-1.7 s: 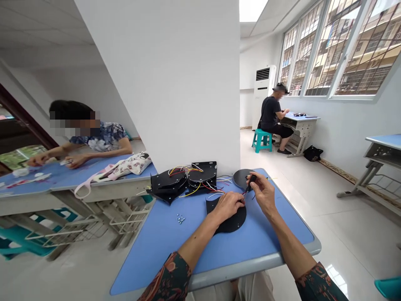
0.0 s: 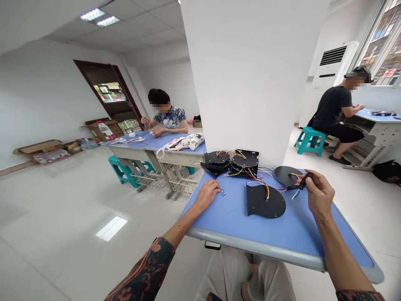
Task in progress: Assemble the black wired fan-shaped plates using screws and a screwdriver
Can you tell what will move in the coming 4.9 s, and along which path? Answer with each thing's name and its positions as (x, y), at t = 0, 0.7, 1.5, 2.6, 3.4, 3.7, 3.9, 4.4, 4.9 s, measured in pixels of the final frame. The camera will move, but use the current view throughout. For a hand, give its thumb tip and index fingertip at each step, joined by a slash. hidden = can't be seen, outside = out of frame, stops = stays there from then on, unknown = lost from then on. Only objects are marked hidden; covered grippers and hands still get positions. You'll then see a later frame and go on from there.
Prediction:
black-handled screwdriver: (303, 184) (291, 199) (308, 191) (310, 174) hidden hidden hidden hidden (309, 243)
black wired fan-shaped plate: (266, 201) (265, 201) (278, 190) (291, 173) (290, 170) stops
black wired fan-shaped plate: (245, 158) (245, 158) (245, 158) (245, 158) (245, 158) (245, 159) (245, 158) (250, 154) (265, 203)
left hand: (219, 190)/(220, 190) (235, 193)/(236, 192) (265, 181)/(264, 185) (279, 167)/(278, 173) (235, 163)/(235, 163) (240, 159)/(239, 162) (240, 159)/(240, 161) (242, 157)/(243, 156) (256, 200)/(256, 197)
right hand: (305, 178)/(305, 171) (282, 199)/(285, 205) (291, 194)/(302, 196) (303, 174)/(308, 175) (255, 164)/(255, 168) unknown

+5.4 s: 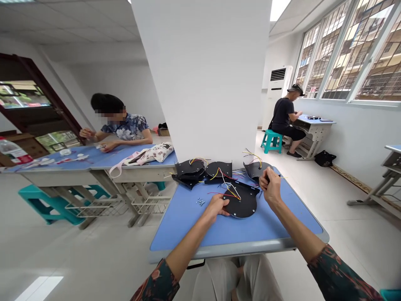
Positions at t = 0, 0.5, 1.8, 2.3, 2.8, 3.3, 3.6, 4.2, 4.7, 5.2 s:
black-handled screwdriver: (263, 181) (258, 175) (250, 179) stops
left hand: (230, 200)/(231, 199) (232, 186)/(235, 187) (245, 193)/(250, 194) (248, 191)/(251, 191) (248, 191)/(250, 193) (249, 192)/(249, 193) (249, 189)/(252, 192) (249, 190)/(249, 192) (249, 191)/(249, 193) (247, 194)/(250, 194)
right hand: (267, 165)/(266, 176) (259, 165)/(257, 175) (251, 167)/(249, 177) (245, 172)/(248, 174) (245, 175)/(241, 172) (245, 175)/(243, 171) (249, 174)/(244, 171) (249, 174)/(244, 171) (250, 175)/(244, 171) (246, 175)/(244, 172)

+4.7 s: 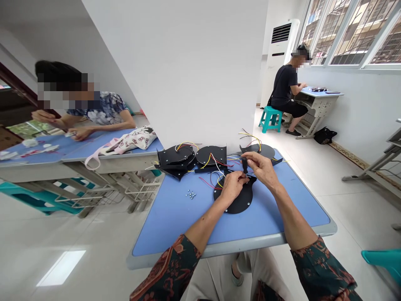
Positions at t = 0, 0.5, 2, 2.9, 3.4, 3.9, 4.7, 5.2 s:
black-handled screwdriver: (244, 166) (247, 167) (234, 161) (234, 165) (232, 163) stops
left hand: (247, 179)/(248, 181) (245, 183)/(248, 182) (209, 176)/(214, 174) (226, 175)/(232, 174) (224, 174)/(232, 172) (225, 173)/(231, 172) (231, 177)/(231, 175) (228, 172)/(231, 176)
right hand: (249, 162)/(241, 157) (243, 163)/(242, 158) (232, 158)/(232, 153) (234, 159)/(233, 155) (234, 160)/(227, 155) (232, 162)/(224, 157) (228, 162)/(224, 158) (227, 160)/(226, 156)

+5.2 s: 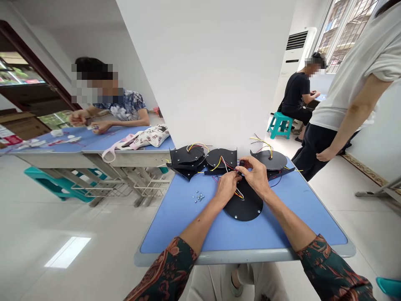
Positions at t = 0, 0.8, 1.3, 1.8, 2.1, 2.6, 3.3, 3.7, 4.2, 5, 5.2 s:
black-handled screwdriver: (241, 168) (242, 168) (239, 167) (243, 166) (244, 168) (242, 167) (244, 167) (246, 166) (244, 167) (263, 159) (263, 160)
left hand: (238, 177)/(240, 181) (239, 178)/(240, 181) (241, 178)/(241, 180) (240, 178)/(242, 180) (241, 179)/(240, 180) (240, 177)/(241, 180) (240, 177)/(241, 180) (235, 181)/(240, 180) (239, 180)/(239, 181) (221, 170)/(222, 171) (196, 186)/(198, 188)
right hand: (239, 165)/(237, 161) (241, 167)/(236, 159) (240, 166)/(235, 157) (246, 162)/(243, 156) (240, 165)/(240, 157) (243, 167)/(241, 158) (241, 167)/(240, 159) (245, 167)/(247, 153) (243, 168)/(241, 159) (260, 160)/(261, 152) (258, 161)/(260, 153)

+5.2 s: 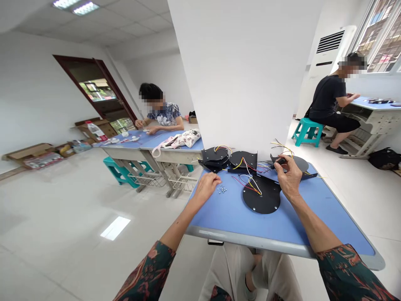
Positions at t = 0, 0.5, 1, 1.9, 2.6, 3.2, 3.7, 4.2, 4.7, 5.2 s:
black-handled screwdriver: (281, 162) (286, 162) (279, 166) (265, 176) (276, 172) (274, 172) (275, 172) (274, 173) stops
black wired fan-shaped plate: (262, 194) (262, 194) (262, 195) (272, 207) (266, 200) (267, 203) (268, 204) (268, 205) (269, 208) (270, 210)
left hand: (220, 181)/(221, 183) (218, 194)/(220, 192) (247, 203)/(242, 187) (271, 228)/(274, 221) (240, 190)/(253, 192) (261, 181)/(269, 178) (261, 183)/(268, 180) (261, 185)/(269, 181) (263, 186)/(271, 183) (264, 187)/(270, 184)
right hand: (276, 163)/(278, 156) (281, 162)/(283, 156) (277, 167)/(274, 163) (264, 174)/(262, 171) (276, 168)/(274, 166) (275, 168)/(273, 166) (275, 168)/(275, 165) (274, 168)/(273, 166) (278, 172)/(271, 168) (275, 173)/(268, 170)

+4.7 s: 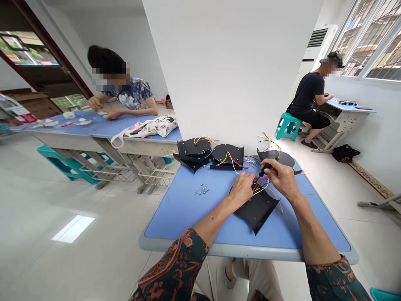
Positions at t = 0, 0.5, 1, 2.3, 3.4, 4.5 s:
left hand: (249, 184)/(257, 180) (251, 185)/(257, 181) (256, 180)/(256, 184) stops
right hand: (267, 169)/(260, 165) (264, 171)/(257, 167) (259, 167)/(256, 160) (258, 167)/(257, 162) (262, 167)/(258, 160) (258, 168)/(257, 163)

